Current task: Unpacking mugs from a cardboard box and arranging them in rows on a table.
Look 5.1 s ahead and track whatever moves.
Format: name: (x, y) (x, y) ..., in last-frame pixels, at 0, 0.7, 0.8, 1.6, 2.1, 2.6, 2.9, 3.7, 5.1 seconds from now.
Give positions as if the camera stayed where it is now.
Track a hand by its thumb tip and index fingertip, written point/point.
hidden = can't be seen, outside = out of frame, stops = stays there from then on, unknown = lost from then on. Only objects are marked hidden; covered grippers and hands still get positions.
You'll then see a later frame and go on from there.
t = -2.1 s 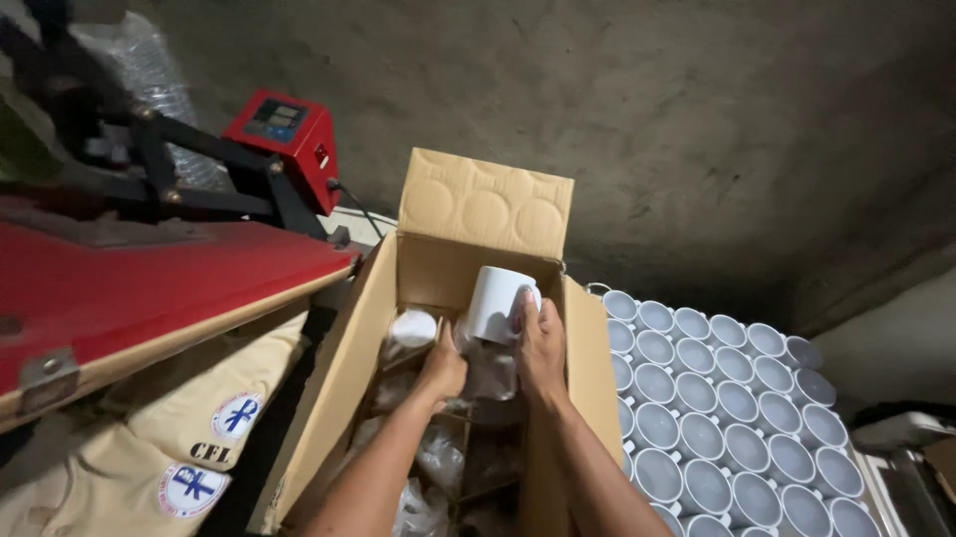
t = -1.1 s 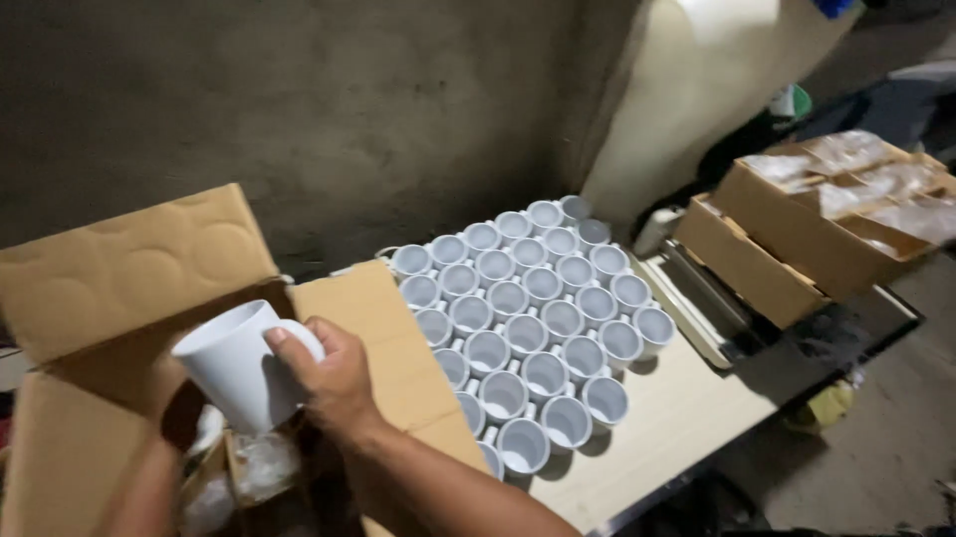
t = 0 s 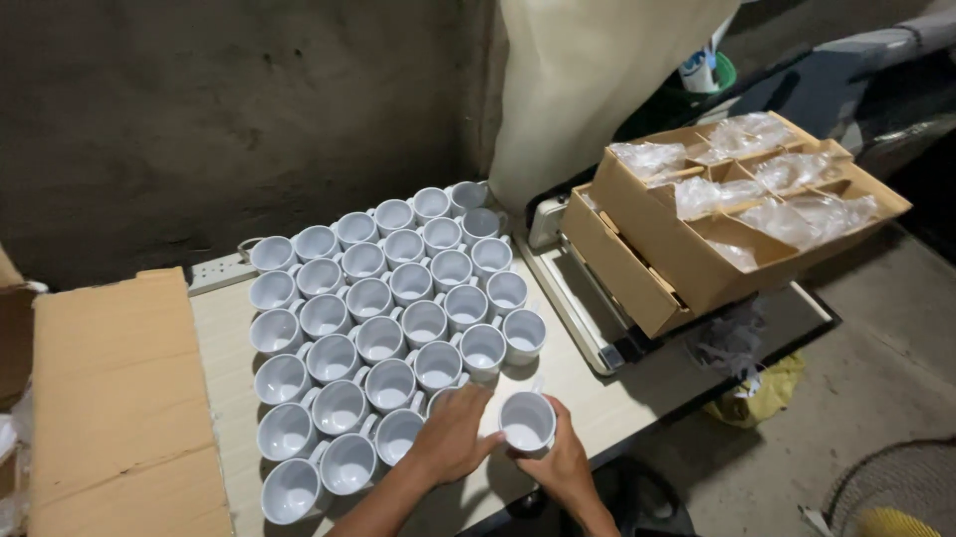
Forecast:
white ceramic mug: (527, 422) (500, 398) (499, 397) hidden hidden hidden hidden hidden hidden
left hand: (504, 440)/(489, 389) (487, 432)/(485, 385) (489, 439)/(486, 386) (65, 357)/(59, 335) outside outside outside outside outside
right hand: (510, 452)/(546, 391) (490, 429)/(517, 374) (488, 429)/(515, 372) (320, 388)/(315, 360) outside (29, 448)/(23, 432) (45, 434)/(51, 414) outside outside

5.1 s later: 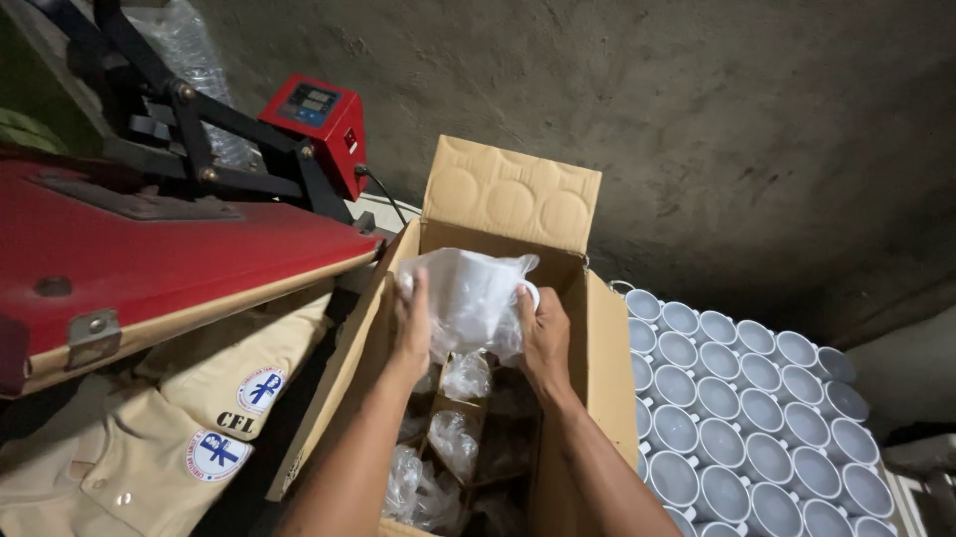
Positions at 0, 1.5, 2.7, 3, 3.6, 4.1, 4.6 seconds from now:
white ceramic mug: (478, 301) (512, 275) (740, 491) outside outside outside outside
clear plastic mug bag: (460, 310) (447, 318) (634, 367) hidden hidden hidden hidden
left hand: (415, 278)/(401, 281) (447, 321)/(436, 327) outside/(682, 455) unknown
right hand: (521, 290)/(518, 306) (530, 286)/(537, 285) (889, 514)/(866, 483) outside outside outside outside

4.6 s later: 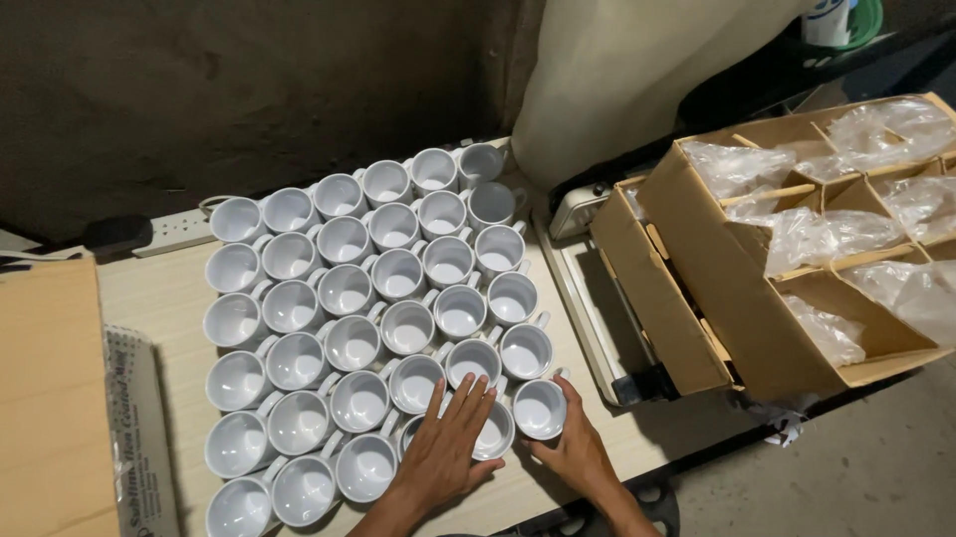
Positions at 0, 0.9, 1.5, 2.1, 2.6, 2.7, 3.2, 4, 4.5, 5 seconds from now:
left hand: (504, 466)/(488, 388) (392, 489)/(370, 446) outside/(195, 514) (286, 533)/(204, 510) (290, 530)/(206, 509) (291, 529)/(208, 508) (244, 512)/(189, 494) (298, 443)/(261, 417) (328, 434)/(288, 399) (327, 436)/(283, 397)
right hand: (526, 443)/(561, 375) (540, 457)/(580, 394) (520, 455)/(557, 393) (517, 451)/(555, 392) (518, 450)/(558, 391) (520, 450)/(560, 390) (543, 433)/(569, 384) (547, 346)/(557, 321) (489, 345)/(507, 304) (487, 346)/(504, 306)

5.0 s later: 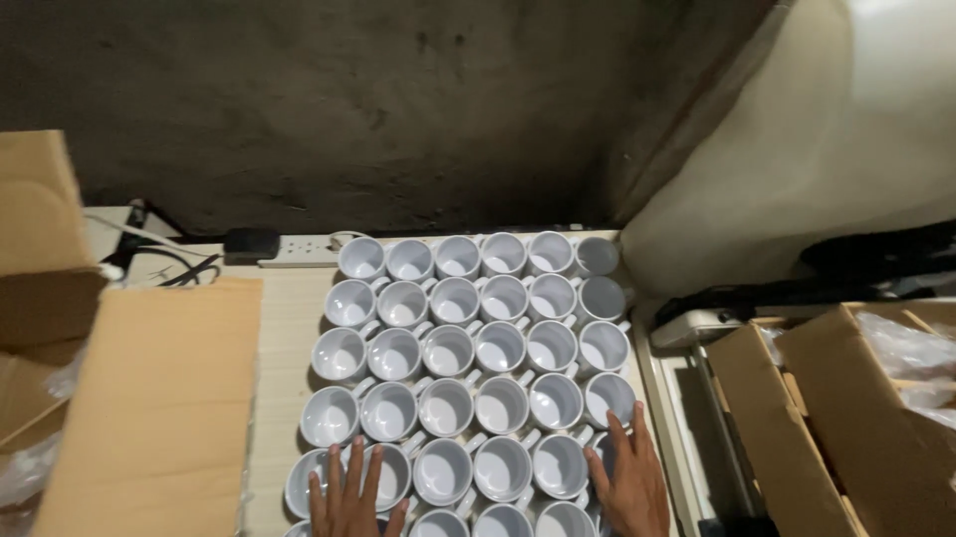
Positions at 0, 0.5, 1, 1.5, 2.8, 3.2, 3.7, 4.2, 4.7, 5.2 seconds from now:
left hand: (404, 499)/(374, 449) (431, 296)/(396, 265) (445, 293)/(418, 267) (512, 294)/(496, 257) (528, 332)/(513, 299) (409, 434)/(386, 394) (413, 447)/(386, 406) (410, 450)/(383, 412) (400, 465)/(379, 434) (401, 455)/(378, 421)
right hand: (587, 450)/(612, 413) (591, 455)/(616, 416) (593, 453)/(619, 416) (593, 456)/(618, 416) (577, 342)/(602, 305) (533, 339)/(550, 312) (448, 349)/(465, 308) (360, 368)/(375, 323) (321, 395)/(336, 354) (374, 431)/(388, 381)

